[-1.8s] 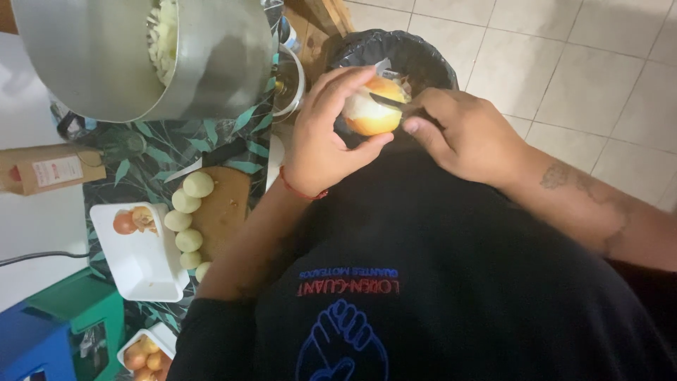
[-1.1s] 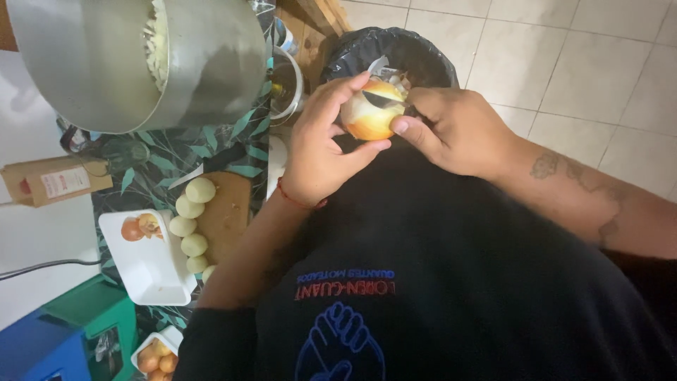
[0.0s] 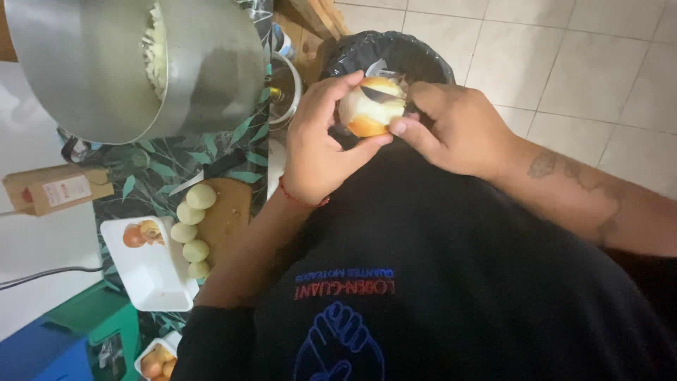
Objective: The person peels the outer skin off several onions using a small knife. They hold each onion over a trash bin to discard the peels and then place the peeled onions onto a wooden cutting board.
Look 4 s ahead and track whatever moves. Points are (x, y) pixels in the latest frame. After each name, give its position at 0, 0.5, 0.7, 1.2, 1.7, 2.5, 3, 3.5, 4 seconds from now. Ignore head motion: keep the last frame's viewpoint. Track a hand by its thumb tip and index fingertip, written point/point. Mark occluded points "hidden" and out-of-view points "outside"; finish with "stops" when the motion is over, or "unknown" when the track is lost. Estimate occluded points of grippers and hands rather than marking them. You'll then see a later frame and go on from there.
large onion: (371, 108) (372, 108) (357, 95) (369, 110) (370, 113) (359, 107) (358, 117) (370, 129) (386, 99)
small black-handled knife: (403, 101) (400, 122) (393, 146) (401, 98) (395, 110) (423, 73) (430, 81) (405, 90) hidden
left hand: (389, 137)/(360, 77) (394, 134)/(367, 85) (375, 121)/(345, 74) (381, 128)/(360, 89) (390, 141)/(372, 92) (375, 132)/(353, 96) (371, 142)/(355, 121) (381, 155)/(358, 130) (361, 130)/(359, 130)
right hand: (396, 125)/(415, 117) (394, 129)/(429, 129) (392, 157)/(415, 152) (392, 120)/(402, 116) (390, 118)/(417, 128) (425, 84)/(443, 93) (408, 88)/(451, 100) (395, 120)/(393, 107) (388, 120)/(399, 73)

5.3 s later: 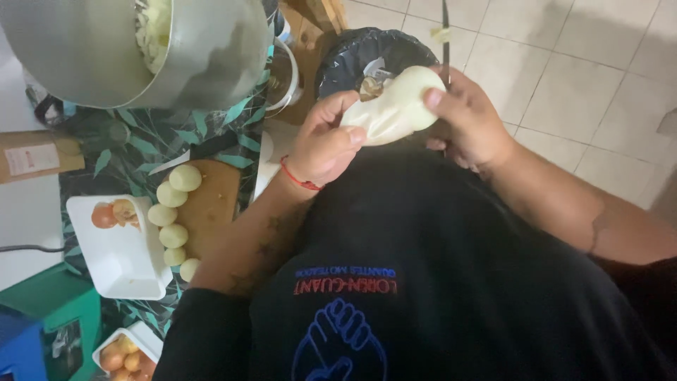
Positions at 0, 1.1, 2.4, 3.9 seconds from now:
large onion: (417, 97) (444, 87) (443, 113) (426, 113)
small black-handled knife: (446, 70) (480, 78) (459, 96) hidden
left hand: (363, 132)/(355, 130) (330, 118)/(337, 79) (422, 123)/(415, 115) (426, 138)/(432, 89)
right hand: (425, 91)/(414, 87) (438, 92)/(457, 80) (456, 99)/(434, 108) (438, 102)/(440, 116)

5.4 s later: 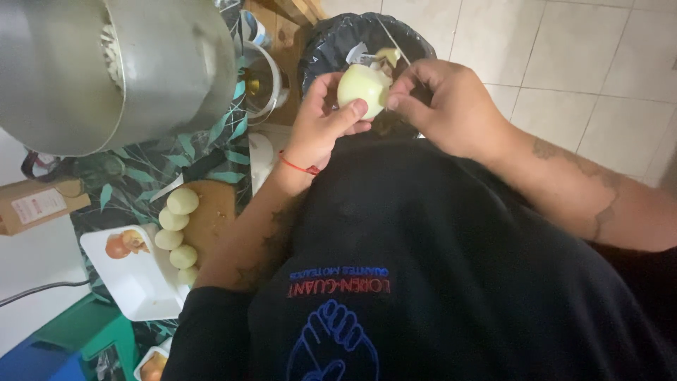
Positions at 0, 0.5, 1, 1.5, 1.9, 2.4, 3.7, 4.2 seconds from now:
large onion: (363, 92) (354, 89) (365, 92) (384, 94) (408, 80) (410, 82) (407, 66) (425, 47)
small black-handled knife: (410, 66) (416, 58) (422, 51) (424, 66) (439, 64) (442, 62) (436, 60) (454, 56)
left hand: (362, 104)/(348, 80) (340, 97)/(340, 79) (355, 102)/(349, 78) (352, 99)/(346, 107) (337, 104)/(330, 108) (375, 99)/(363, 88) (390, 96)/(380, 92) (375, 105)/(359, 106)
right hand: (388, 99)/(397, 98) (414, 72)/(407, 75) (384, 108)/(386, 69) (385, 116)/(396, 63) (396, 91)/(395, 48) (403, 91)/(399, 47) (432, 40)/(395, 64) (443, 25)/(413, 44)

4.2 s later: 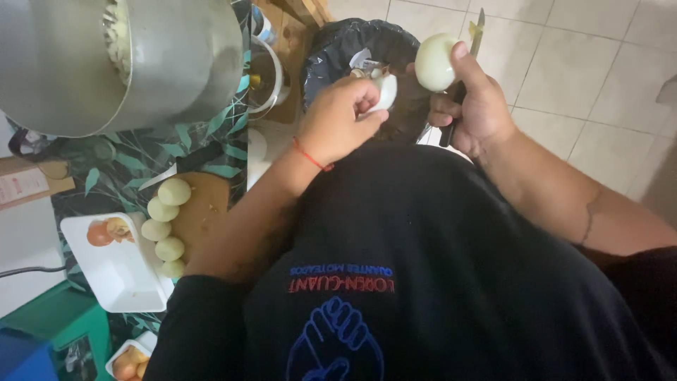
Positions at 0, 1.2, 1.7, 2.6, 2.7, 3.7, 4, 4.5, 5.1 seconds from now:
large onion: (438, 62) (380, 120) (357, 124) (242, 235) (210, 245) (203, 197) (198, 189) stops
yellow-orange onion: (117, 228) (117, 228) (117, 228) (117, 228) (117, 228) (117, 228) (117, 228) (114, 226) (104, 246)
small black-handled knife: (465, 74) (430, 92) (468, 95) (434, 98) (433, 100) (406, 165) (378, 190) (324, 241) (398, 160)
left hand: (383, 114)/(368, 114) (380, 142)/(397, 94) (370, 150)/(360, 101) (256, 252)/(228, 224) (208, 264)/(184, 233) (208, 215)/(179, 202) (193, 204)/(165, 190) (124, 237)/(100, 226) (115, 257)/(82, 242)
right hand: (459, 43)/(425, 58) (433, 104)/(437, 99) (453, 95)/(427, 100) (430, 98)/(412, 83) (421, 96)/(421, 83) (413, 183)/(421, 180) (358, 248)/(372, 242) (338, 306)/(357, 297) (403, 192)/(397, 174)

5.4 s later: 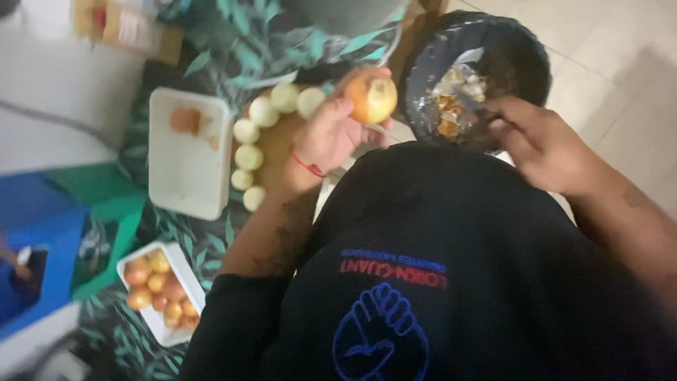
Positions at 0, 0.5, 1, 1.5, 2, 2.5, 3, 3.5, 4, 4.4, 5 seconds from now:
yellow-orange onion: (370, 97) (545, 106) (555, 94) (624, 33) (615, 20) (596, 51) (550, 45) (582, 35) (552, 43) (610, 52) (665, 62)
small black-handled knife: (489, 114) (608, 78) (632, 58) (637, 41) (662, 29) outside outside (603, 67) (657, 23) outside outside
left hand: (353, 105)/(385, 77) (588, 69)/(575, 78) (567, 87)/(593, 47) outside outside (635, 13)/(620, 24) (575, 31)/(557, 28) (601, 75)/outside (576, 26)/(549, 25) (624, 78)/(640, 8) outside
right hand: (497, 123)/(480, 118) (587, 145)/(619, 88) (605, 132)/(640, 67) (636, 63)/(644, 63) (671, 36)/(626, 68) outside outside (607, 76)/(620, 71) (664, 31)/(637, 45) outside (650, 112)/outside

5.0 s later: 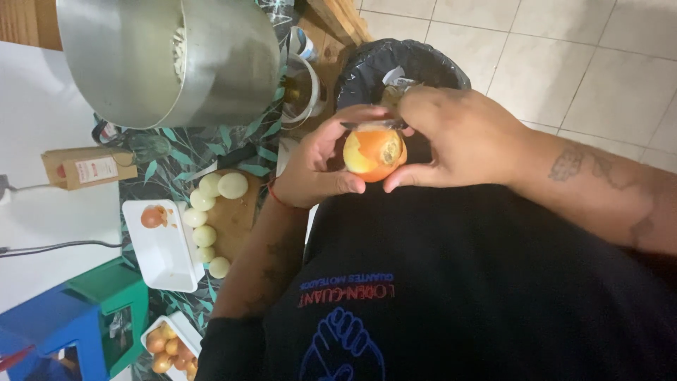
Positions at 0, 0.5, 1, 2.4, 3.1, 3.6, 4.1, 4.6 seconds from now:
yellow-orange onion: (373, 152) (374, 153) (373, 141) (382, 117) (383, 118) (369, 127) (367, 132) (360, 131)
small black-handled knife: (394, 124) (390, 132) (397, 143) (406, 101) (408, 100) (427, 89) (430, 91) (435, 94)
left hand: (370, 199)/(381, 113) (362, 191)/(374, 117) (382, 181)/(362, 108) (403, 136)/(362, 98) (406, 140)/(367, 98) (388, 150)/(371, 99) (381, 157)/(356, 108) (377, 151)/(352, 105)
right hand: (384, 187)/(407, 132) (386, 190)/(408, 136) (386, 167)/(403, 162) (399, 105)/(420, 143) (404, 103)/(431, 135) (425, 95)/(453, 109) (421, 117)/(433, 104) (422, 114)/(423, 112)

